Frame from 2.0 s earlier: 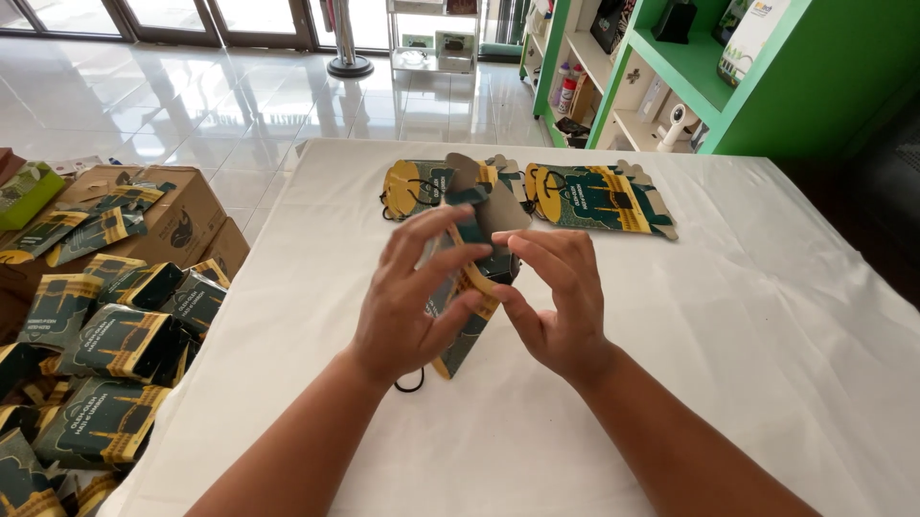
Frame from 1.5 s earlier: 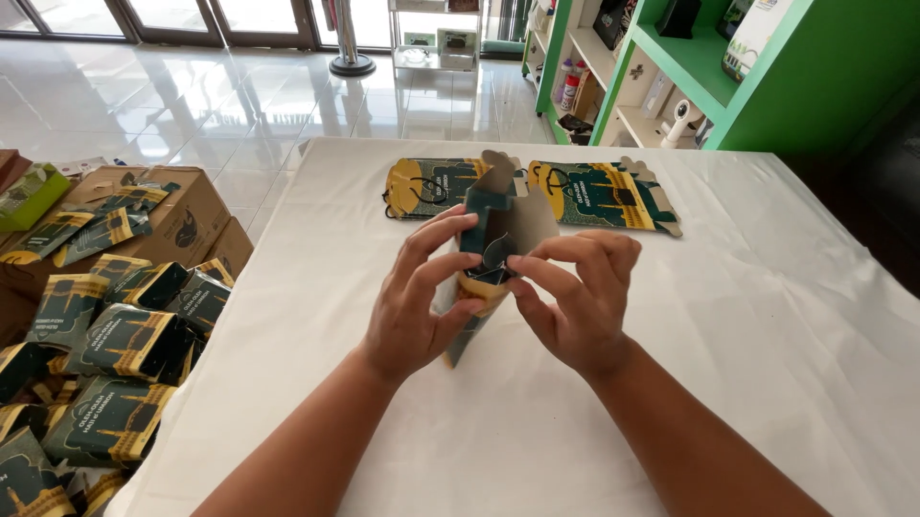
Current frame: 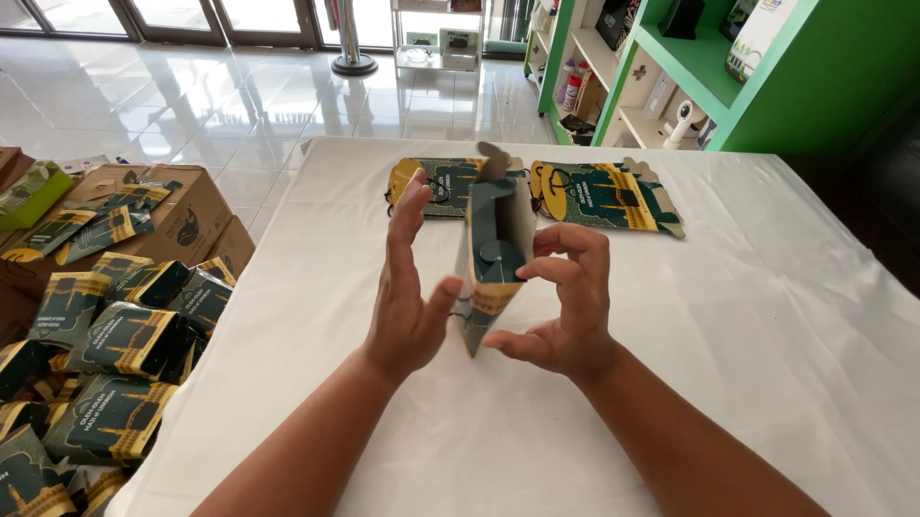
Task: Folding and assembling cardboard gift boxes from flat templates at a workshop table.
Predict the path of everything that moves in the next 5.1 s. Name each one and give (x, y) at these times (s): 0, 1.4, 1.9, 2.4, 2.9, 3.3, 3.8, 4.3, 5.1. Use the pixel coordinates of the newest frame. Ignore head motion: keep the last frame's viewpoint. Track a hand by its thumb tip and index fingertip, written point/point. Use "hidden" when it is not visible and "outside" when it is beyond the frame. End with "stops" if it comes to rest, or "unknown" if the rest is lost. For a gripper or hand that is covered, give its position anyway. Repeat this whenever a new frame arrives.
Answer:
green and gold gift box with cord handle: (493, 258) (509, 258) (506, 265) (501, 263) (494, 259) (490, 222) (502, 258) (500, 259) (497, 248)
left hand: (453, 281)/(426, 192) (512, 316)/(518, 283) (499, 294)/(492, 243) (499, 302)/(487, 269) (515, 320)/(478, 263) (456, 262)/(441, 222) (465, 280)/(478, 255) (480, 291)/(455, 285) (471, 276)/(444, 274)
right hand: (485, 342)/(524, 277) (505, 282)/(517, 270) (519, 272)/(527, 261) (509, 281)/(505, 268) (509, 298)/(501, 274) (566, 255)/(592, 194) (493, 272)/(501, 268) (502, 262)/(506, 262) (550, 253)/(506, 225)

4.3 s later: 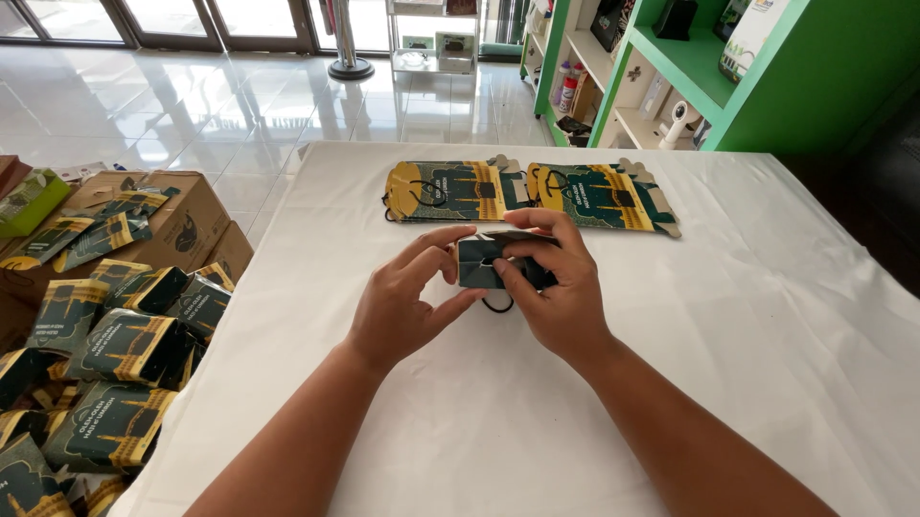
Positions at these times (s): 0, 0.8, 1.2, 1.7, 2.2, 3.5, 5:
green and gold gift box with cord handle: (496, 260) (492, 249) (478, 260) (475, 260) (458, 252) (474, 238) (465, 249)
left hand: (476, 292)/(451, 286) (468, 278)/(440, 276) (480, 281)/(481, 258) (483, 284)/(483, 267) (473, 269)/(464, 258) (447, 262)/(444, 223) (507, 303)/(458, 233)
right hand: (497, 263)/(501, 263) (545, 253)/(501, 227) (495, 273)/(486, 246) (493, 271)/(484, 250) (489, 282)/(482, 255) (511, 254)/(508, 227) (494, 273)/(482, 264)

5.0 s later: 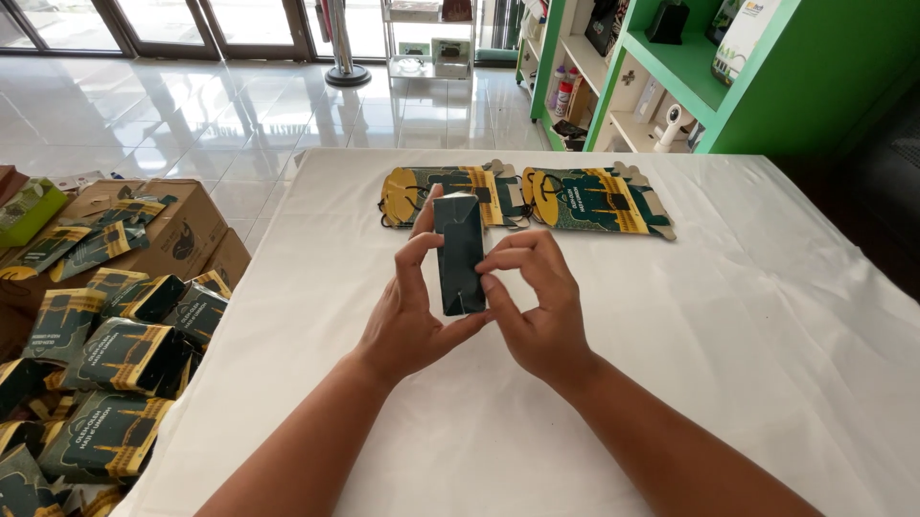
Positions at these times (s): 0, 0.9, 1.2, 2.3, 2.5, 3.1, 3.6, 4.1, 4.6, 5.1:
green and gold gift box with cord handle: (460, 254) (491, 273) (452, 247) (485, 262) (485, 261) (486, 266) (464, 252) (476, 275) (488, 284) (490, 282)
left hand: (503, 307)/(452, 238) (508, 348)/(498, 292) (483, 300)/(453, 250) (490, 325)/(467, 281) (487, 323)/(463, 278) (494, 328)/(474, 282) (496, 312)/(446, 256) (487, 318)/(445, 250) (498, 332)/(458, 273) (503, 317)/(462, 263)
right hand: (489, 278)/(477, 269) (525, 247)/(512, 226) (477, 285)/(481, 223) (485, 277)/(498, 247) (493, 266)/(506, 241) (505, 259)/(503, 251) (449, 312)/(498, 226) (493, 307)/(504, 254) (508, 323)/(521, 271) (509, 315)/(518, 265)

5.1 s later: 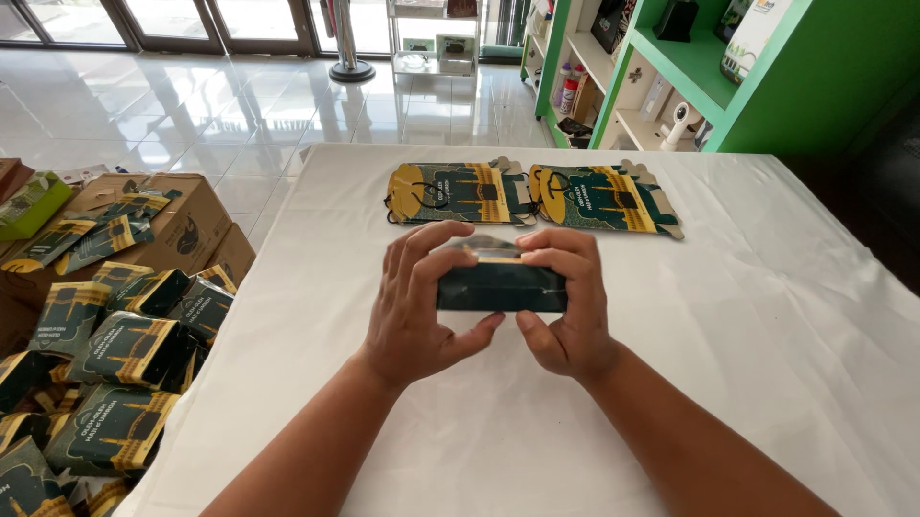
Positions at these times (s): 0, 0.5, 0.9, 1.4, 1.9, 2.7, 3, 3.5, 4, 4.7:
green and gold gift box with cord handle: (499, 280) (464, 181) (487, 260) (494, 268) (489, 265) (494, 266) (497, 267) (492, 266) (487, 274) (488, 280)
left hand: (511, 315)/(471, 260) (465, 249)/(436, 227) (486, 295)/(434, 213) (508, 320)/(462, 218) (502, 315)/(449, 222) (502, 313)/(445, 225) (507, 321)/(447, 228) (511, 320)/(445, 225) (477, 286)/(476, 258) (466, 283)/(450, 253)
right hand: (518, 313)/(527, 263) (513, 240)/(515, 223) (519, 265)/(514, 229) (545, 238)/(547, 174) (488, 208)/(486, 195) (562, 107)/(573, 114) (561, 187)/(527, 179) (516, 277)/(524, 238) (512, 280)/(509, 245) (530, 276)/(537, 240)

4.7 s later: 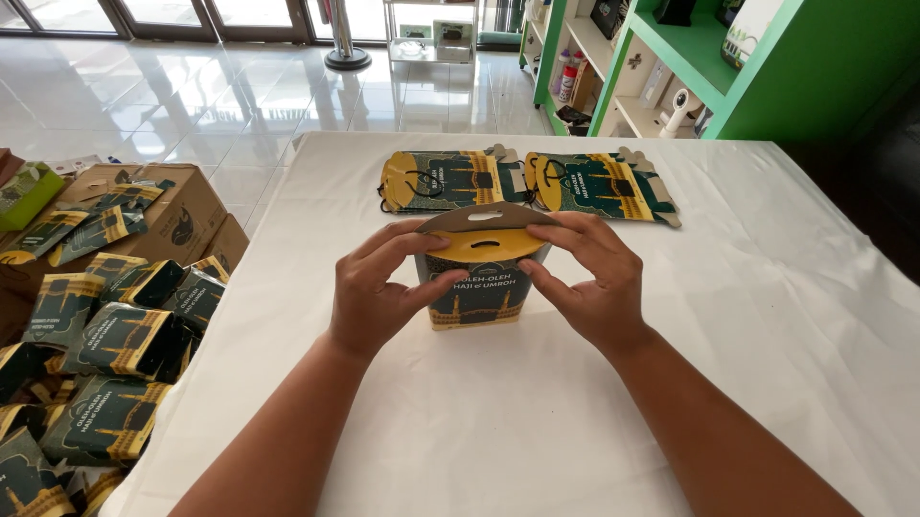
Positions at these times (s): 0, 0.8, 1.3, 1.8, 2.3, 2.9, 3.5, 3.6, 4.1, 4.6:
green and gold gift box with cord handle: (482, 270) (459, 278) (486, 283) (489, 268) (491, 274) (497, 271) (478, 275) (483, 277) (479, 258) (482, 248)
left hand: (460, 272)/(443, 242) (480, 284)/(480, 235) (473, 274)/(468, 246) (442, 254)/(474, 248) (455, 252)/(474, 257) (485, 295)/(483, 264) (488, 296)/(489, 266) (489, 299)/(492, 267) (468, 265)/(423, 203) (461, 251)/(455, 220)
right hand: (525, 266)/(532, 228) (477, 310)/(466, 264) (511, 282)/(553, 213) (557, 249)/(511, 236) (524, 251)/(512, 252) (517, 256)/(520, 241) (508, 272)/(497, 271) (516, 272)/(507, 274) (503, 287)/(537, 202) (504, 265)/(500, 227)

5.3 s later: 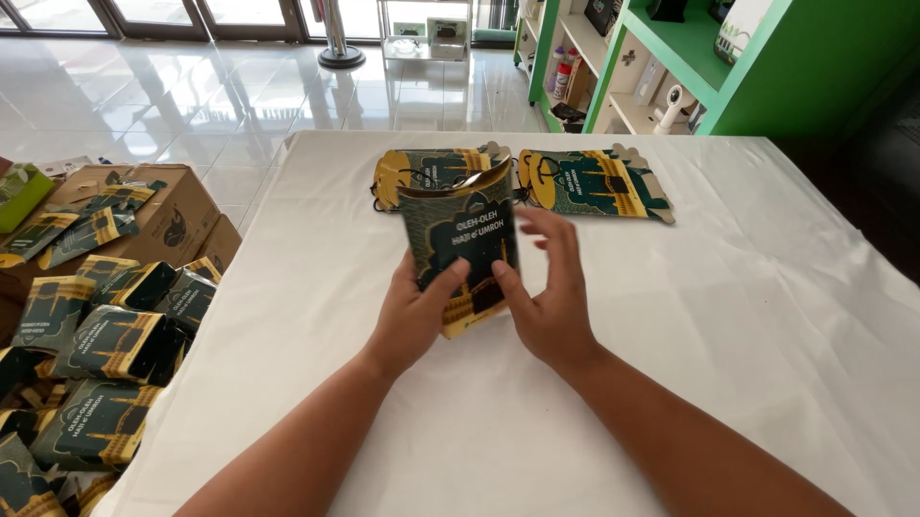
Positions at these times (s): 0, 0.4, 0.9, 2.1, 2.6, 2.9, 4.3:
green and gold gift box with cord handle: (463, 251) (472, 248) (545, 197) (74, 484) stops
flat green and gold box template: (594, 184) (594, 184) (594, 184) (594, 184) (587, 187) (603, 172) (485, 237)
left hand: (474, 258)/(469, 233) (474, 247)/(439, 231) (549, 245)/(517, 189) (494, 274)/(497, 245) (455, 291)/(454, 270) (457, 288)/(451, 268) (456, 251)/(450, 235)
right hand: (501, 262)/(516, 213) (502, 250)/(489, 259) (701, 245)/(685, 232) (544, 266)/(528, 266) (583, 222)/(588, 189) (619, 176)/(615, 160) (518, 251)/(509, 242)

